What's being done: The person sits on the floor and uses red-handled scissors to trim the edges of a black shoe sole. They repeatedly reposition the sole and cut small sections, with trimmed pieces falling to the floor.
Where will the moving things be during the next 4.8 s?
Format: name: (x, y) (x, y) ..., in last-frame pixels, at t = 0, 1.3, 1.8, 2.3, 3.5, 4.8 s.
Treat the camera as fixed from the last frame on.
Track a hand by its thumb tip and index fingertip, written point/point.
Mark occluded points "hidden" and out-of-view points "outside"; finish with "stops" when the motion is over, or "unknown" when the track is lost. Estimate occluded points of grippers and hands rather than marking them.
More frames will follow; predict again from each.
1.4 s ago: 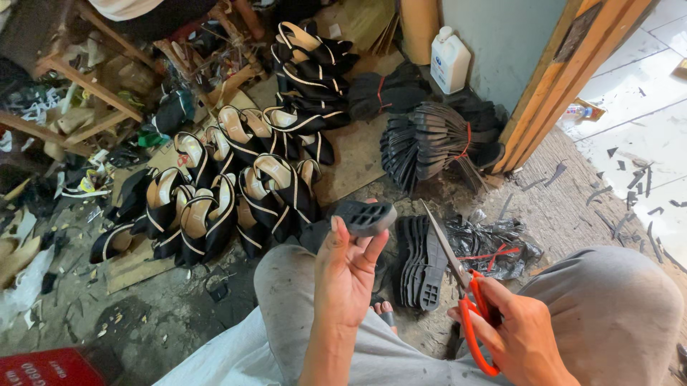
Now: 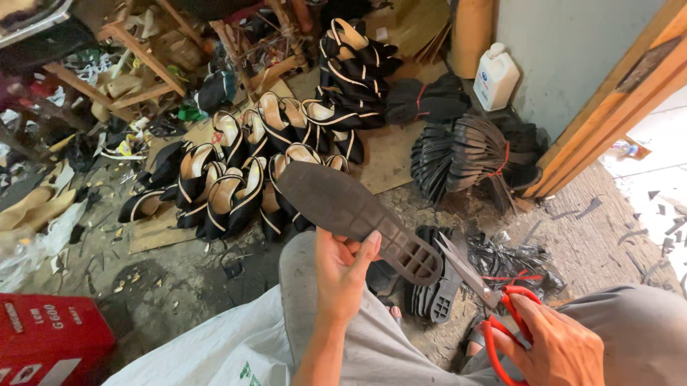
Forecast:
red-handled scissors: (489, 302) (486, 294) (484, 286) (485, 292) (552, 277) (578, 286)
black rubber shoe sole: (360, 220) (404, 245) (406, 244) (408, 255) (390, 244) (390, 244)
black rubber shoe sole: (447, 285) (447, 285) (447, 285) (447, 285) (447, 285) (499, 252)
left hand: (376, 236)/(356, 210) (424, 264)/(409, 245) (429, 269)/(412, 250) (426, 267)/(410, 246) (370, 220)/(333, 187) (505, 252)/(497, 241)
right hand: (488, 329)/(513, 297) (480, 324)/(506, 293) (478, 321)/(510, 290) (479, 323)/(508, 294) (531, 292)/(527, 279) (557, 300)/(547, 286)

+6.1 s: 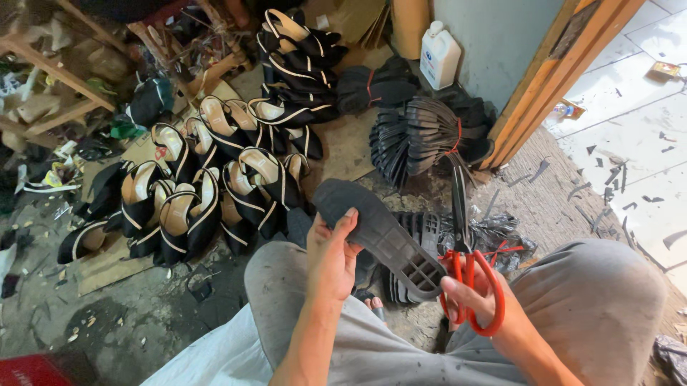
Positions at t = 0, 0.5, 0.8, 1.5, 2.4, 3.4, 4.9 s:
red-handled scissors: (464, 252) (471, 245) (470, 247) (449, 282) (446, 265) (444, 270) (459, 266)
black rubber shoe sole: (379, 236) (396, 230) (397, 233) (360, 228) (373, 253) (378, 268) (391, 281)
left hand: (352, 213)/(346, 200) (385, 219)/(371, 197) (388, 221)/(374, 201) (352, 226)/(336, 201) (378, 249)/(363, 222) (382, 264)/(370, 238) (390, 266)/(386, 237)
right hand: (452, 277)/(443, 274) (450, 285)/(445, 278) (453, 287)/(449, 278) (438, 319)/(462, 271) (437, 301)/(466, 258) (444, 302)/(467, 269) (460, 296)/(481, 263)

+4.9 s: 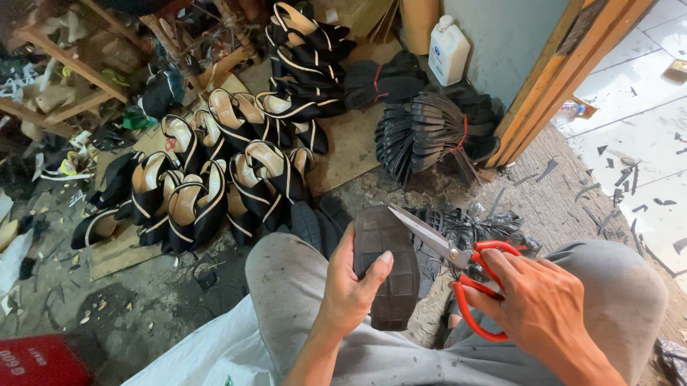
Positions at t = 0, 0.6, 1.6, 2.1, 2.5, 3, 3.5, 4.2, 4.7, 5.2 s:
red-handled scissors: (459, 258) (490, 256) (491, 254) (506, 249) (454, 270) (438, 262) (445, 272) (447, 271) (443, 264) (445, 261)
black rubber shoe sole: (386, 266) (387, 266) (398, 278) (344, 165) (335, 226) (333, 239) (340, 226) (343, 228) (360, 237) (366, 239)
left hand: (390, 255)/(387, 227) (390, 260)/(399, 216) (401, 279)/(419, 231) (325, 214)/(313, 192) (361, 235)/(349, 223) (373, 245)/(344, 232) (367, 244)/(349, 223) (370, 245)/(349, 224) (386, 256)/(367, 231) (393, 262)/(375, 236)
right hand: (460, 288)/(482, 256) (493, 290)/(515, 254) (511, 286)/(529, 246) (500, 274)/(522, 265) (446, 299)/(466, 263) (433, 292)/(463, 254) (447, 305)/(471, 270) (448, 302)/(469, 272) (443, 297)/(466, 263) (447, 295)/(471, 255)

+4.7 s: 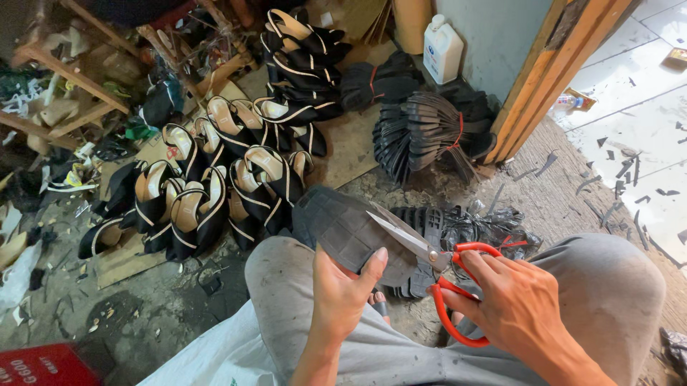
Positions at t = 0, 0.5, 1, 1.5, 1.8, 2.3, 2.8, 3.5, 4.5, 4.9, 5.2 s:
red-handled scissors: (440, 261) (442, 258) (475, 257) (472, 268) (471, 270) (446, 262) (440, 265) (447, 273) (444, 255) (451, 230) (443, 237)
black rubber shoe sole: (356, 236) (362, 238) (353, 231) (320, 223) (332, 225) (345, 225) (358, 230) (342, 220) (371, 232) (396, 235) (388, 223)
left hand: (383, 255)/(363, 230) (389, 261)/(371, 235) (353, 234)/(348, 219) (342, 232)/(313, 210) (339, 232)/(321, 211) (363, 242)/(349, 222) (378, 250)/(362, 222) (357, 241)/(337, 220) (384, 252)/(343, 211) (391, 230)/(382, 213) (377, 220)/(367, 208)
right hand: (442, 294)/(463, 259) (446, 291)/(468, 251) (466, 279)/(494, 279) (465, 293)/(485, 274) (462, 295)/(487, 283) (444, 296)/(468, 254) (442, 298)/(464, 260) (448, 306)/(468, 265) (446, 280)/(464, 252) (438, 252)/(463, 250) (429, 256)/(458, 252)

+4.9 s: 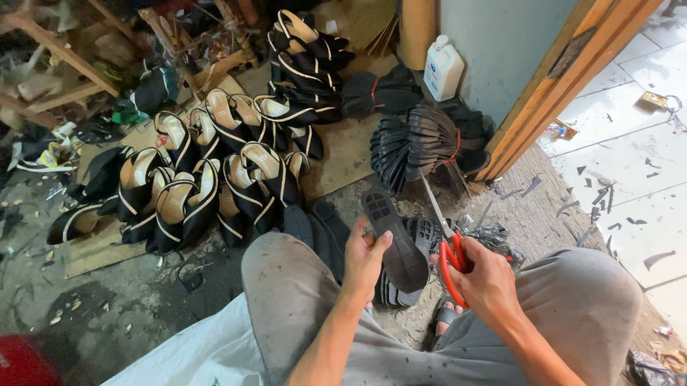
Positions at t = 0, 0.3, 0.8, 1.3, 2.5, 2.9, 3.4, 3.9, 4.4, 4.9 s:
red-handled scissors: (449, 238) (441, 245) (419, 207) (405, 218) (417, 224) (456, 243) (470, 255) (489, 259) stops
black rubber shoe sole: (393, 240) (387, 227) (352, 203) (357, 205) (362, 237) (360, 256) (384, 275) (383, 280) (374, 283) (370, 288)
left hand: (389, 234)/(381, 217) (378, 223)/(368, 211) (333, 189)/(334, 185) (342, 194)/(344, 188) (353, 210)/(361, 202) (363, 227)/(373, 223) (394, 244)/(405, 237) (403, 248)/(408, 248) (398, 261)/(413, 260) (396, 267)/(408, 266)
right hand: (435, 259)/(459, 258) (426, 262)/(454, 260) (418, 231)/(439, 216) (407, 244)/(423, 209) (417, 255)/(436, 218) (463, 277)/(475, 237) (477, 291)/(493, 251) (504, 296)/(522, 254) (521, 298)/(525, 251) (515, 293)/(523, 253)

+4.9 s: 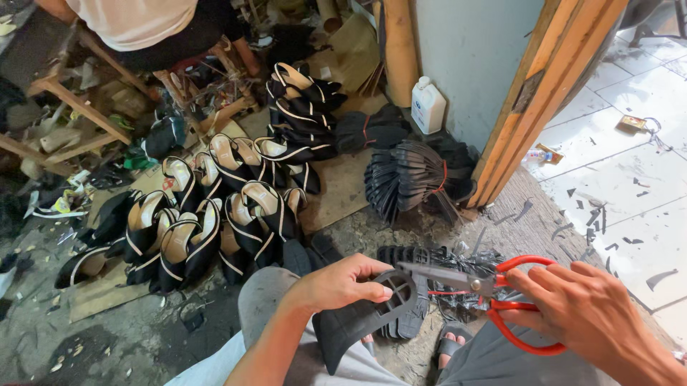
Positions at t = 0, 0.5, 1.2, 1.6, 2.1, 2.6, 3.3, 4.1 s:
red-handled scissors: (483, 285) (461, 292) (445, 280) (425, 282) (435, 284) (430, 286) (418, 282) (450, 231)
black rubber shoe sole: (363, 314) (336, 259) (305, 237) (304, 247) (314, 235) (314, 237) (346, 257) (363, 266)
left hand: (387, 292)/(400, 291) (367, 269)/(347, 234) (346, 245)/(317, 239) (356, 254)/(322, 243) (353, 265)/(328, 234) (349, 266)/(332, 238) (365, 270)/(341, 245) (354, 248)/(346, 228)
right hand: (509, 314)/(513, 273) (458, 315)/(471, 306) (441, 307)/(456, 279) (418, 314)/(445, 270) (438, 315)/(454, 275) (431, 317)/(450, 281) (419, 315)/(439, 278) (454, 263)/(447, 264)

